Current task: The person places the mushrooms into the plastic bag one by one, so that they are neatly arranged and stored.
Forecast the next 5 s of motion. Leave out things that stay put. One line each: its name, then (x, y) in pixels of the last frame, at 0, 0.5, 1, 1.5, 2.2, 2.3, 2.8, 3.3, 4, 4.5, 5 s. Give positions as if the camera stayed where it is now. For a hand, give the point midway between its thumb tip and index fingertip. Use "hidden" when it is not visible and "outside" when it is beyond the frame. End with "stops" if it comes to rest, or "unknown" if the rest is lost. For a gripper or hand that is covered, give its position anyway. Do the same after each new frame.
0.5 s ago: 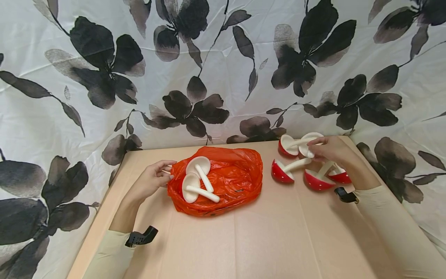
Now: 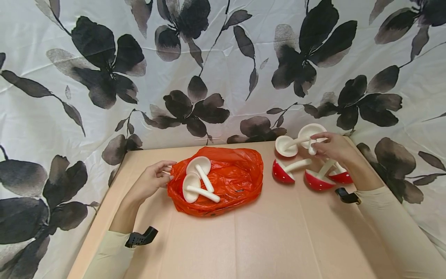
red-capped toy mushroom with white stem: (311, 137) (311, 130) (299, 125) (290, 126) (274, 127) (271, 127) (257, 130) (245, 135) (230, 141) (224, 146) (221, 154)
right hand: (311, 142) (315, 135) (306, 135) (296, 138) (280, 140) (278, 140) (264, 143) (250, 149) (235, 156) (226, 161) (222, 166)

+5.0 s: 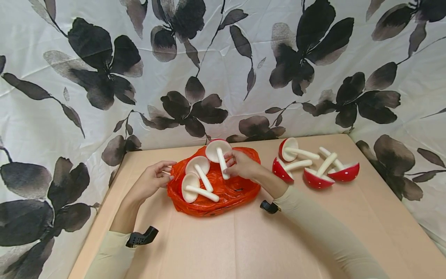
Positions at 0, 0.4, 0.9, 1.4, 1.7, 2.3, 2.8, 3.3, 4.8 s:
right hand: (221, 166) (221, 167) (221, 169) (221, 171) (226, 166) (244, 151) (263, 145) (281, 143) (304, 156)

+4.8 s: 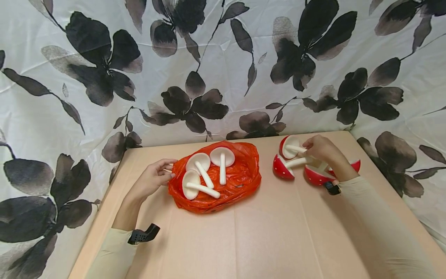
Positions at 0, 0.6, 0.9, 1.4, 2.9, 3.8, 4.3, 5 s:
red-capped toy mushroom with white stem: (291, 147) (291, 147) (291, 143) (290, 138) (268, 129) (246, 131) (235, 136) (223, 144)
right hand: (304, 151) (304, 154) (304, 151) (301, 147) (275, 141) (254, 142) (244, 147) (232, 155)

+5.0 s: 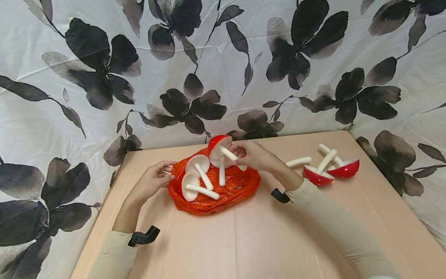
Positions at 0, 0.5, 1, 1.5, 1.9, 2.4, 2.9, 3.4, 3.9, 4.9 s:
red-capped toy mushroom with white stem: (222, 148) (215, 154) (212, 158) (212, 161) (212, 166) (214, 167) stops
left hand: (173, 171) (173, 171) (173, 171) (172, 171) (172, 172) (173, 172) (175, 170) (176, 172) (178, 184) (178, 185)
right hand: (230, 159) (224, 163) (219, 167) (219, 171) (220, 174) (223, 172) (228, 163) (242, 155) (263, 158) (284, 160)

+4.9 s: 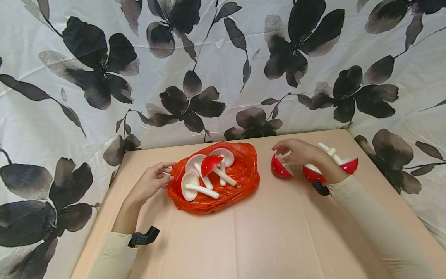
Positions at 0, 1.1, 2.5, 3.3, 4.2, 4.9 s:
red-capped toy mushroom with white stem: (282, 167) (282, 167) (281, 154) (278, 151) (270, 139) (262, 133)
right hand: (277, 157) (289, 148) (293, 153) (290, 152) (282, 143) (272, 138)

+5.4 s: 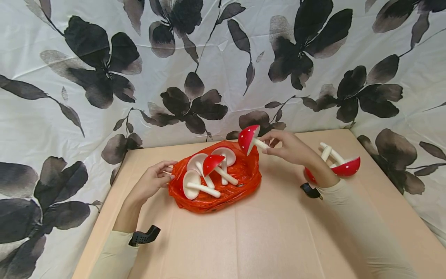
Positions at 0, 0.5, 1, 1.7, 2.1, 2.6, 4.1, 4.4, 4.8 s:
red-capped toy mushroom with white stem: (252, 140) (240, 139) (225, 143) (204, 157) (198, 166) (194, 174) (202, 194) (203, 191) (204, 196)
right hand: (261, 147) (249, 147) (236, 149) (216, 162) (209, 170) (205, 177) (206, 187) (208, 183) (211, 188)

